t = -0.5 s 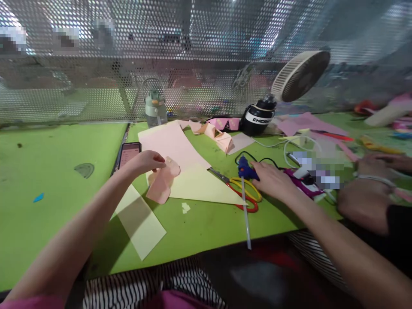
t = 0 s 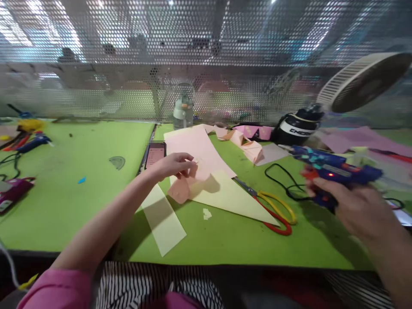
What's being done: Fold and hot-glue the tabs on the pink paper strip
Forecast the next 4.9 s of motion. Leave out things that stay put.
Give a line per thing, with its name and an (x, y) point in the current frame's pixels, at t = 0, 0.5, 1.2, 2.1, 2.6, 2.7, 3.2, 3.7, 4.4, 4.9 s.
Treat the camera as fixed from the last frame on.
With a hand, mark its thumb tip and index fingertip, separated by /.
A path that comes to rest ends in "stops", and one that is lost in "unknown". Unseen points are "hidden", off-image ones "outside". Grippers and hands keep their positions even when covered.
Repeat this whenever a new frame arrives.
blue hot glue gun: (336, 169) (247, 174) (243, 173) (231, 177) (227, 178) (226, 179) (226, 179) (268, 178) (272, 194) (272, 194)
left hand: (195, 165)/(195, 166) (200, 163)/(202, 163) (202, 156)/(198, 163) (197, 156)/(199, 161) (198, 157)/(199, 161) (198, 157)/(198, 161) (198, 157)/(200, 162) (195, 157)/(196, 162) (193, 166)/(200, 164) (195, 165)/(201, 165)
right hand: (309, 175)/(299, 174) (237, 183)/(229, 182) (234, 183)/(226, 181) (224, 188)/(225, 184) (222, 187)/(223, 178) (221, 187)/(222, 180) (221, 187)/(223, 181) (266, 187)/(266, 178) (210, 170)/(211, 170) (203, 171)/(204, 168)

